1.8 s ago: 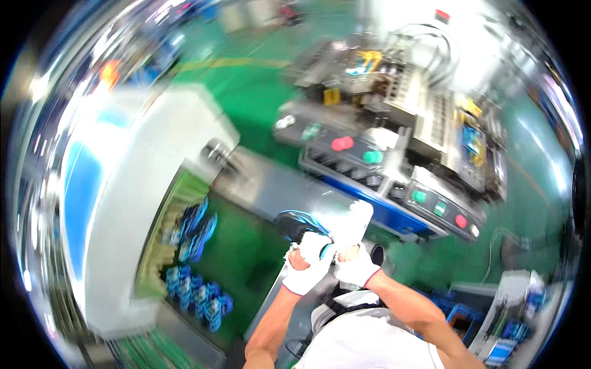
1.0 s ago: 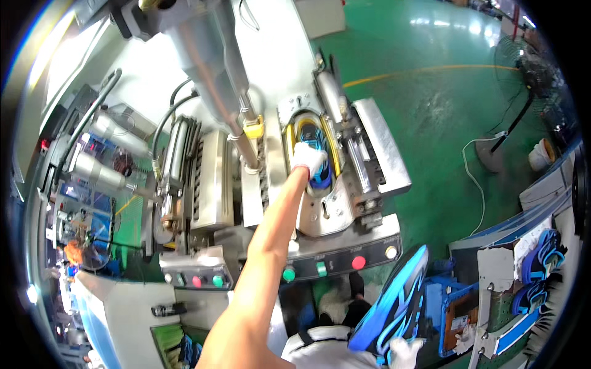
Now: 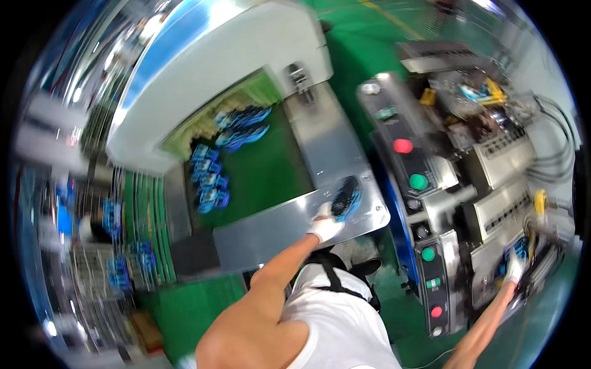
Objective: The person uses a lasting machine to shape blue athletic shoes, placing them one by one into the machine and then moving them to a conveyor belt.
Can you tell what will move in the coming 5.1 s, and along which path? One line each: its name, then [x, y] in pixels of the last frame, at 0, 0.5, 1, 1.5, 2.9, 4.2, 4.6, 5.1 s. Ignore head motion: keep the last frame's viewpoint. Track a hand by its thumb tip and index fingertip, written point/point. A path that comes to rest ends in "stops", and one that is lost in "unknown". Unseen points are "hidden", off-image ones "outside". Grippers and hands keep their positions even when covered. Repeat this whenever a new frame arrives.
blue and black athletic shoe: [515, 256] [530, 258] stops
blue and black athletic shoe: [477, 92] [477, 92] [477, 92] [477, 92] [468, 103] [309, 187] [309, 196] [306, 195]
blue and black athletic shoe: [213, 199] [213, 199] [229, 210] [386, 210] [445, 252] [480, 115] [456, 92] [456, 92]
left hand: [343, 221]/[330, 209] [232, 196]/[223, 190] [228, 206]/[226, 205] [378, 173]/[390, 138] [458, 114]/[459, 88] [319, 216]/[300, 196] [322, 218]/[316, 219] [305, 212]/[294, 199]
right hand: [516, 250]/[519, 255] [432, 264]/[459, 252] [290, 241]/[310, 221] [380, 252]/[391, 238] [431, 275]/[434, 269] [476, 105]/[476, 106] [409, 200]/[423, 180] [334, 210]/[338, 219]

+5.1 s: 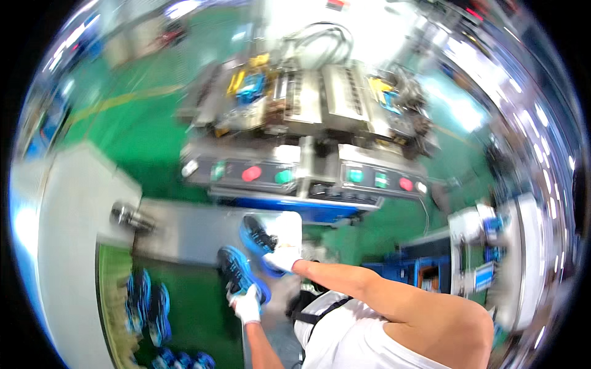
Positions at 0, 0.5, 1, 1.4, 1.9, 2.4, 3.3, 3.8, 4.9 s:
blue and black athletic shoe: [390, 101] [390, 101] [390, 101] [390, 101] [390, 101] [390, 101] [390, 101] [390, 101] [328, 221]
blue and black athletic shoe: [261, 244] [439, 274] [491, 308] hidden hidden hidden [515, 266] hidden hidden
blue and black athletic shoe: [242, 275] [399, 255] [488, 265] [492, 254] [492, 254] [492, 254] [492, 254] [492, 254] hidden
blue and black athletic shoe: hidden hidden hidden hidden [205, 366] [208, 357] [426, 200] [430, 192] [376, 126]
left hand: [255, 285]/[235, 290] [381, 279]/[350, 258] [480, 268]/[482, 251] [446, 274]/[453, 258] outside [197, 356]/[196, 359] [397, 136]/[384, 118] [387, 126]/[373, 112] [310, 257]/[293, 241]
right hand: [266, 259]/[276, 259] [425, 283]/[426, 281] [481, 306]/[483, 315] [497, 278]/[500, 278] [358, 254]/[361, 242] [299, 279]/[291, 264] [435, 224]/[430, 213] [436, 213]/[434, 218] [368, 126]/[375, 129]

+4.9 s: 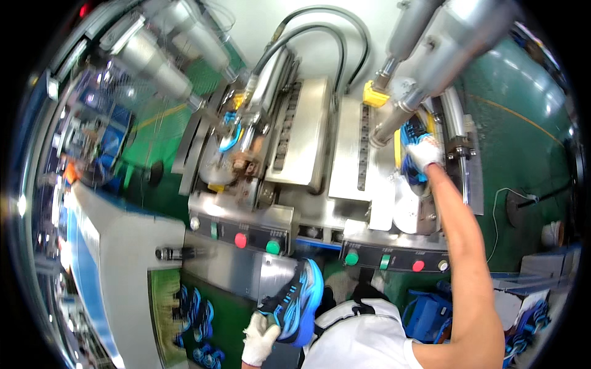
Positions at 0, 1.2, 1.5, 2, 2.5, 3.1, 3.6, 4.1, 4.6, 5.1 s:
blue and black athletic shoe: [295, 303] [277, 288] stops
blue and black athletic shoe: [231, 134] [231, 134] [231, 134] [231, 134] [231, 134] [231, 134] [248, 126] [224, 123] [219, 288] [260, 297]
blue and black athletic shoe: [416, 148] [434, 138] stops
blue and black athletic shoe: [204, 320] [207, 312] [229, 316] [302, 259] [375, 213] [334, 215] [342, 236] [319, 215] [266, 127] [242, 139]
left hand: [277, 325]/[270, 305] [216, 315]/[209, 311] [242, 326]/[231, 310] [237, 259]/[218, 238] [270, 237]/[258, 219] [220, 208]/[211, 190] [256, 139]/[249, 118] [228, 134]/[215, 116] [229, 305]/[213, 294] [278, 302]/[264, 297]
right hand: [409, 143]/[420, 144] [374, 300]/[385, 271] [313, 297]/[322, 285] [340, 292]/[322, 246] [381, 260]/[404, 245] [366, 244]/[364, 236] [355, 266]/[362, 241] [341, 244]/[343, 240] [256, 129]/[264, 124] [227, 131]/[235, 125]

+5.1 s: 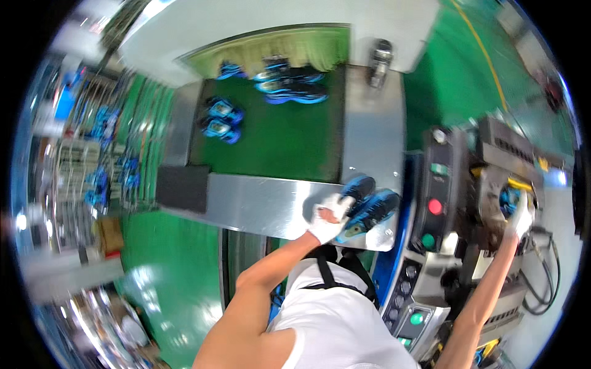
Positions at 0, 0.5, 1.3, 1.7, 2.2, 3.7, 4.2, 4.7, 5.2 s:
blue and black athletic shoe: [352, 198] [352, 211] stops
blue and black athletic shoe: [469, 359] [469, 359] [469, 359] [469, 359] [469, 359] [469, 359] [467, 331] [453, 356] [351, 261]
blue and black athletic shoe: [513, 200] [529, 212] stops
blue and black athletic shoe: [220, 129] [231, 129] [372, 188] [382, 359] outside [387, 368] [364, 368] outside [456, 338]
left hand: [346, 219]/[349, 200] [235, 129]/[224, 118] [358, 252]/[371, 244] [437, 338]/[461, 335] [463, 355]/[478, 345] [455, 362]/[474, 348] [461, 334]/[472, 326] [451, 351]/[457, 346] [311, 270]/[319, 244]
right hand: [524, 191]/[521, 191] [432, 259]/[462, 252] [339, 236]/[352, 227] outside/[368, 368] outside outside outside/[346, 368] outside [461, 329]/[455, 332]

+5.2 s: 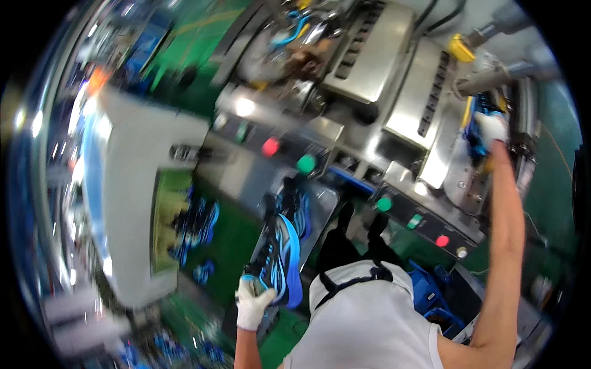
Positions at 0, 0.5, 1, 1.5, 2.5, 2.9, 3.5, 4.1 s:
blue and black athletic shoe: [278, 261] [267, 239] [262, 245] stops
blue and black athletic shoe: [291, 30] [291, 30] [291, 30] [291, 30] [291, 30] [291, 30] [291, 30] [311, 36]
blue and black athletic shoe: [485, 125] [503, 121] stops
blue and black athletic shoe: hidden [178, 231] [181, 223] [168, 245] [424, 192] [423, 185] [366, 145] [393, 180]
left hand: [272, 293]/[258, 276] [286, 256]/[267, 246] [195, 226]/[181, 217] [169, 255]/[168, 251] [229, 165]/[219, 152] [254, 175]/[246, 163] [266, 83]/[262, 67] [314, 51]/[299, 35]
right hand: [474, 115]/[479, 124] [431, 157]/[449, 133] [395, 224]/[405, 191] [310, 242]/[316, 215] [430, 255]/[428, 238] [436, 250]/[432, 216] [387, 205]/[393, 206] [392, 221]/[403, 207]

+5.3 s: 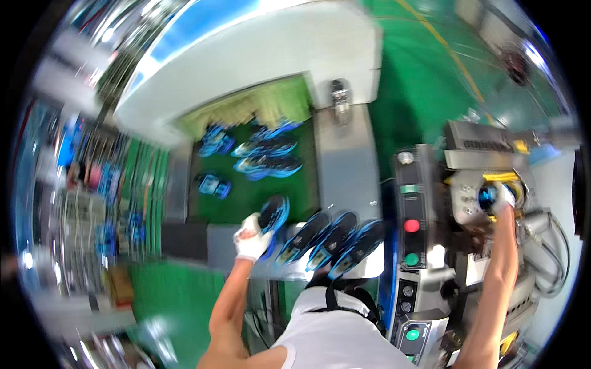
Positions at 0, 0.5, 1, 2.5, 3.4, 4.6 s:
blue and black athletic shoe: [272, 220] [280, 240] [247, 218] hidden hidden hidden
blue and black athletic shoe: [493, 351] [493, 351] [493, 351] [493, 351] [493, 351] [483, 333]
blue and black athletic shoe: [496, 196] [478, 189] [478, 189] [478, 189] [478, 189] hidden
blue and black athletic shoe: [269, 166] [269, 166] [269, 166] [269, 166] [279, 201] outside
left hand: [271, 232]/[258, 216] [285, 260]/[277, 245] [239, 226]/[233, 210] outside [276, 210]/[271, 194] [484, 334]/[485, 327]
right hand: [495, 179]/[494, 178] [397, 260]/[421, 241] [294, 245]/[318, 243] outside [337, 351]/[346, 353] outside

